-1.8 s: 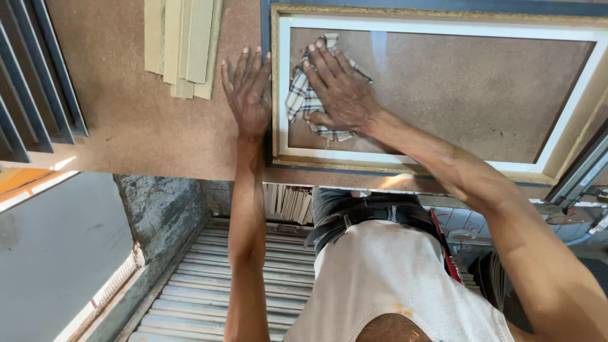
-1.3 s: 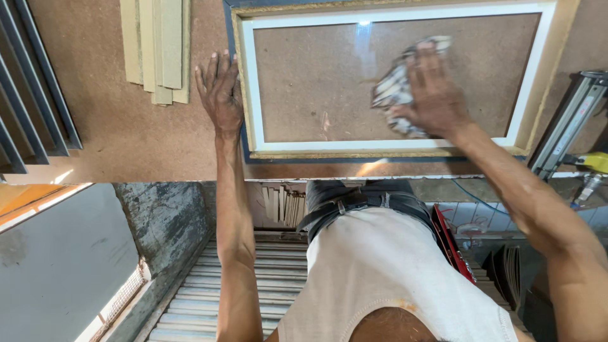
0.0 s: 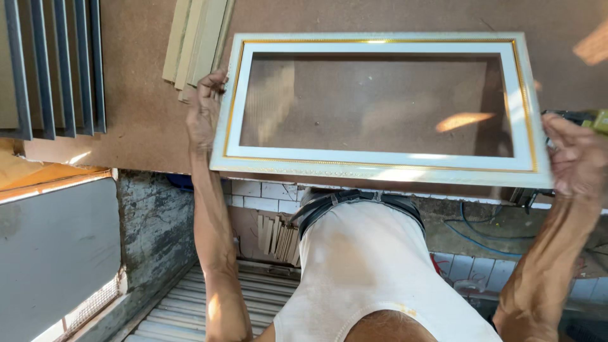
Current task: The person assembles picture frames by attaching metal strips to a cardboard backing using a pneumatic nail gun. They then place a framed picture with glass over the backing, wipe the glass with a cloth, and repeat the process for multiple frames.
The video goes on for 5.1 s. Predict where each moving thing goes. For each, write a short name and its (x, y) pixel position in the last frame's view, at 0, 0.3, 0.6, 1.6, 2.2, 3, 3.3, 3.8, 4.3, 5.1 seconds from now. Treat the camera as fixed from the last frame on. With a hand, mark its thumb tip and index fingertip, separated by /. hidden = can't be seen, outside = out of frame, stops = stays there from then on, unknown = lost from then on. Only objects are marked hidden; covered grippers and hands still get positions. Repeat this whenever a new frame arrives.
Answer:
white and gold picture frame with glass: (376, 105) (372, 107) (370, 104) outside (383, 106) (311, 118) stops
red backing board with mounted sword: (437, 266) (437, 266) (437, 266) (437, 266) (437, 266) (437, 266) (437, 266) (490, 285) (490, 263) (504, 335)
left hand: (186, 90)/(220, 76) (244, 97)/(240, 94) (243, 90)/(238, 89) outside (181, 84)/(230, 60) (392, 93)/(383, 54) (538, 232)/(563, 217) (498, 309)/(502, 306) (450, 274)/(454, 271) (532, 286)/(534, 283)
right hand: (567, 130)/(555, 120) (503, 122)/(503, 113) (506, 114)/(506, 102) outside (582, 138)/(555, 132) (578, 115)/(583, 104) (535, 249)/(535, 246) (485, 292)/(488, 295) (502, 277)/(503, 284) outside

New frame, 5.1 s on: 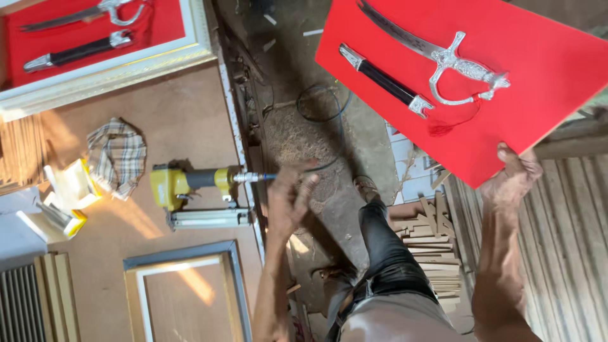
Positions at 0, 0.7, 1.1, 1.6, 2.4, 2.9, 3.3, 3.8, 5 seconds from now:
red backing board with mounted sword: (456, 76) outside outside outside outside outside outside outside outside
yellow pneumatic nail gun: (195, 188) (195, 188) (195, 188) (195, 188) (195, 188) (195, 188) (195, 188) (195, 188) (192, 234)
left hand: (313, 177)/(314, 167) outside outside outside outside outside outside outside (160, 261)/(139, 279)
right hand: (503, 154)/(512, 138) (231, 207)/(214, 193) (75, 278)/(73, 281) (137, 320)/(113, 307) (150, 324)/(139, 315) (203, 296)/(183, 281) (204, 290)/(181, 280) (205, 300)/(179, 288) (206, 250)/(194, 242)

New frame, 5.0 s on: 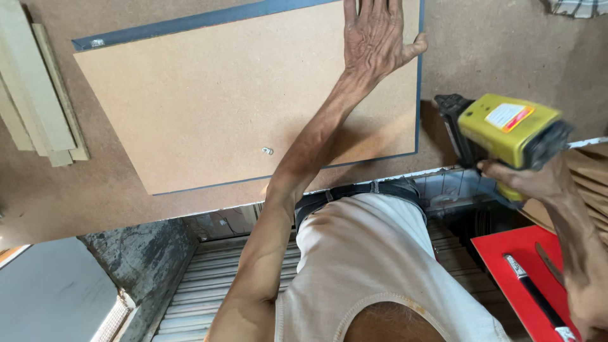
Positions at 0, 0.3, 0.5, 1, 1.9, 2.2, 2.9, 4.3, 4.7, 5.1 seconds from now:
yellow pneumatic nail gun: (503, 135) (456, 155) (451, 152) (449, 152) (526, 102) (524, 91) (507, 91) (582, 95) (600, 91) (595, 94)
left hand: (428, 34)/outside (419, 22)/outside (418, 17)/(389, 12) (418, 17)/(390, 16) unknown
right hand: (487, 165)/(495, 142) (468, 178)/(474, 147) (459, 175)/(463, 133) (461, 177)/(469, 143) (513, 128)/(513, 102) (529, 107)/(528, 86) (493, 102)/(492, 93) (568, 108)/(568, 85) (581, 104)/(580, 104) (573, 111)/(574, 83)

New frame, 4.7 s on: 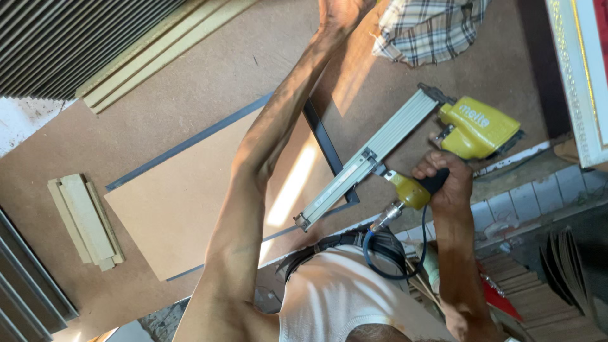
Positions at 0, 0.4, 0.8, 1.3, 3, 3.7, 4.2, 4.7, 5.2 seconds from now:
yellow pneumatic nail gun: (448, 147) (444, 151) (443, 160) (443, 160) (382, 206) (357, 206) (367, 202) (372, 204) (380, 171)
left hand: outside/(374, 2) (379, 126)/(379, 126) (384, 143)/(380, 137) (390, 145)/(391, 131) (312, 131)/(303, 114) (318, 114)/(307, 109) (311, 115)/(301, 113) (309, 117)/(301, 117) (302, 121)/(309, 112)
right hand: (440, 160)/(441, 159) (434, 167)/(427, 145) (428, 173)/(426, 152) (426, 175)/(422, 153) (378, 225)/(371, 211) (364, 225)/(363, 192) (380, 220)/(373, 189) (389, 217)/(377, 185) (395, 186)/(388, 161)

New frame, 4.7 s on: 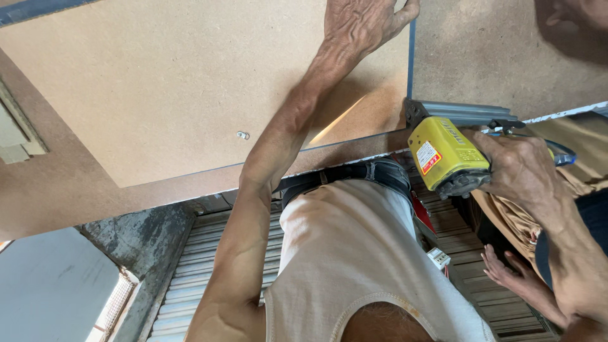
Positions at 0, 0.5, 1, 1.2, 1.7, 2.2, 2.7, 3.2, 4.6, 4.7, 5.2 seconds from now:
white and gold picture frame with glass: (233, 76) (233, 76) (233, 76) (233, 76) (233, 76) (258, 80) (266, 86) (262, 89) (269, 82) (268, 80) (306, 80)
red backing board with mounted sword: (233, 81) (233, 81) (233, 81) (233, 81) (233, 81) (255, 88) (260, 94) (253, 98) (254, 90) (253, 88) (298, 88)
yellow pneumatic nail gun: (448, 154) (475, 117) (477, 94) (479, 95) (480, 92) (522, 69) (520, 34) (481, 32) (370, 21) (361, 20) (398, 51)
left hand: (414, 2)/outside (399, 4)/outside (408, 12)/outside (408, 13)/outside (406, 13)/outside (352, 12)/outside (297, 19)/outside (291, 14)/outside (278, 10)/outside (277, 11)/outside (247, 16)/outside
right hand: (465, 175)/(469, 134) (488, 141)/(498, 106) (492, 119)/(494, 91) (495, 122)/(498, 88) (499, 116)/(503, 86) (492, 110)/(487, 82) (488, 75)/(490, 51) (452, 79)/(453, 53) (357, 81)/(353, 50) (347, 82)/(343, 51) (377, 106)/(378, 82)

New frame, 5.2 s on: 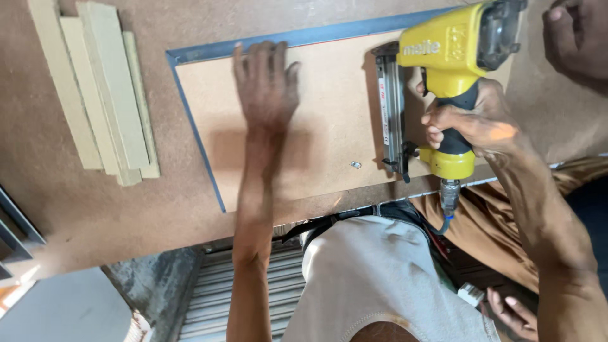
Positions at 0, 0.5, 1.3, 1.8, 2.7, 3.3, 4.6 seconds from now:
white and gold picture frame with glass: (342, 109) (345, 90) (344, 92) (374, 85) (354, 74) (347, 69) (298, 112)
red backing board with mounted sword: (342, 116) (344, 92) (343, 94) (373, 88) (357, 81) (349, 76) (301, 113)
yellow pneumatic nail gun: (448, 76) (517, 124) (527, 137) (491, 145) (359, 36) (353, 22) (275, 72)
left hand: (296, 58)/(282, 40) (277, 51)/(260, 34) (297, 49)/(285, 30) (293, 41)/(281, 20) (285, 46)/(265, 34) (287, 44)/(272, 33) (253, 121)/(241, 107)
right hand: (432, 121)/(429, 102) (498, 153)/(490, 130) (508, 162)/(501, 139) (472, 174)/(465, 153) (354, 84)/(345, 63) (352, 77)/(340, 52) (298, 115)/(277, 94)

